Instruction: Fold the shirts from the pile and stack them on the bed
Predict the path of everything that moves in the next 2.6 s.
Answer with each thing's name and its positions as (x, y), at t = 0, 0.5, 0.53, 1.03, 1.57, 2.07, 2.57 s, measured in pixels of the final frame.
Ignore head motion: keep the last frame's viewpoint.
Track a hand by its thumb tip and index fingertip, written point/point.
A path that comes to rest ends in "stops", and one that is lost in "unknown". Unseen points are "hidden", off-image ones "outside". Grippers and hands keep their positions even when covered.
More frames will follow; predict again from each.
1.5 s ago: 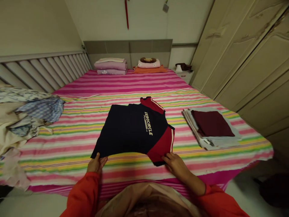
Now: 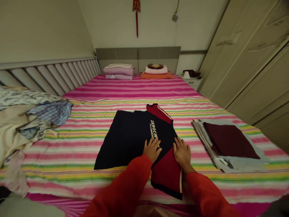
left hand: (158, 147)/(159, 140) (118, 137)/(116, 132) (118, 137)/(116, 132) (117, 138)/(115, 133) (153, 137)/(156, 130) (116, 118)/(115, 115) (123, 111)/(121, 108)
right hand: (174, 143)/(174, 138) (174, 143)/(174, 138) (173, 142)/(173, 137) (159, 130)/(158, 125) (166, 126)/(167, 122) stops

